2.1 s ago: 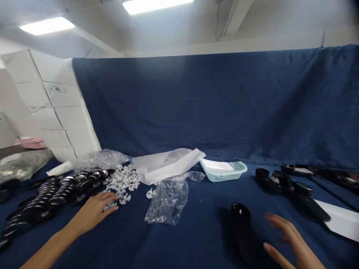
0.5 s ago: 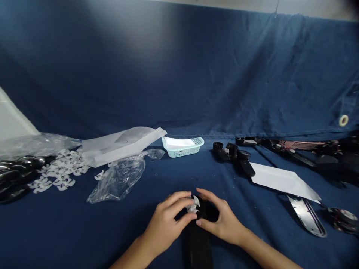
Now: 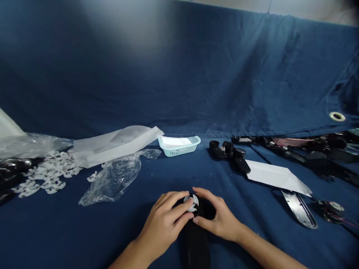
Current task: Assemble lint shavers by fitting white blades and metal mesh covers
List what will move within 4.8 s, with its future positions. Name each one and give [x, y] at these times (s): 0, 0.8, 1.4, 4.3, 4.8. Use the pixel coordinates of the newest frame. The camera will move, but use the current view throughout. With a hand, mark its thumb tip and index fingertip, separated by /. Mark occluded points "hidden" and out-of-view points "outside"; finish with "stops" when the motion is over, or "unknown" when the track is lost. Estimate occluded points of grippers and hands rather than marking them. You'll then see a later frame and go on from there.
black lint shaver body: [196, 235] [198, 237] [198, 235] [194, 228] [195, 212]
white three-wing blade: [192, 203] [190, 202] [190, 203] [192, 204] [194, 192]
round metal mesh cover: hidden hidden hidden outside [82, 194]
left hand: [190, 214]/[197, 203] [187, 212]/[192, 202] [194, 220]/[193, 199] outside unknown
right hand: [196, 222]/[193, 191] [196, 219]/[193, 201] [199, 219]/[192, 209] [197, 217]/[196, 191] [196, 208]/[197, 182]

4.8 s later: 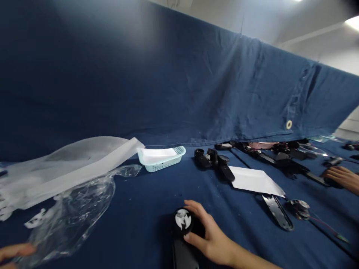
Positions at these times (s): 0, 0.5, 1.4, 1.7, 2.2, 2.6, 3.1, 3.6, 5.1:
black lint shaver body: [185, 244] [186, 249] [180, 246] [181, 253] [186, 258] [187, 266] [185, 266] [184, 267] [188, 267]
white three-wing blade: [183, 219] [182, 220] [181, 227] [180, 231] [181, 231] [179, 233] stops
round metal mesh cover: outside [149, 246] [156, 246] [159, 246] [162, 263] [161, 264] [161, 266] stops
right hand: [187, 239]/[185, 205] [187, 242]/[182, 216] [191, 244]/[177, 230] [189, 249]/[183, 227] [189, 247]/[185, 230] [189, 249]/[183, 229] [190, 252]/[182, 238] [189, 253]/[180, 240] [189, 253]/[180, 231]

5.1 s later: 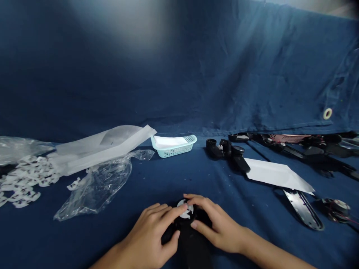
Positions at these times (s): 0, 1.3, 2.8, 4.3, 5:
black lint shaver body: [194, 238] [189, 229] [192, 221] [186, 235] [187, 237]
white three-wing blade: [186, 209] [185, 208] [188, 202] [183, 221] [185, 218]
round metal mesh cover: [168, 232] [158, 213] [154, 200] [158, 211] [161, 238]
left hand: [172, 232]/[189, 206] [169, 207]/[164, 205] [163, 197]/[158, 196] [163, 212]/[168, 199] [169, 245]/[179, 231]
right hand: [195, 227]/[187, 206] [195, 225]/[186, 212] [197, 216]/[190, 209] [198, 242]/[188, 215] [200, 235]/[184, 210]

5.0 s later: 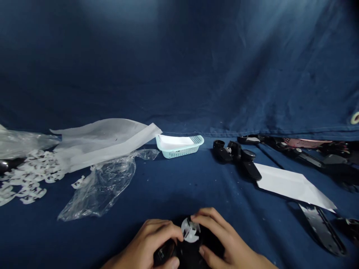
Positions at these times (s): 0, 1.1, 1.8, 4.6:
black lint shaver body: [192, 253] [200, 258] [203, 255] [211, 219]
white three-wing blade: [191, 230] [199, 232] [203, 236] [207, 199]
round metal mesh cover: [165, 253] [168, 244] [167, 239] [161, 211]
left hand: [173, 261]/[184, 246] [174, 250]/[184, 226] [172, 244]/[182, 222] [168, 213]/[165, 202]
right hand: [206, 250]/[190, 222] [209, 249]/[203, 226] [218, 241]/[209, 236] [220, 213]/[215, 199]

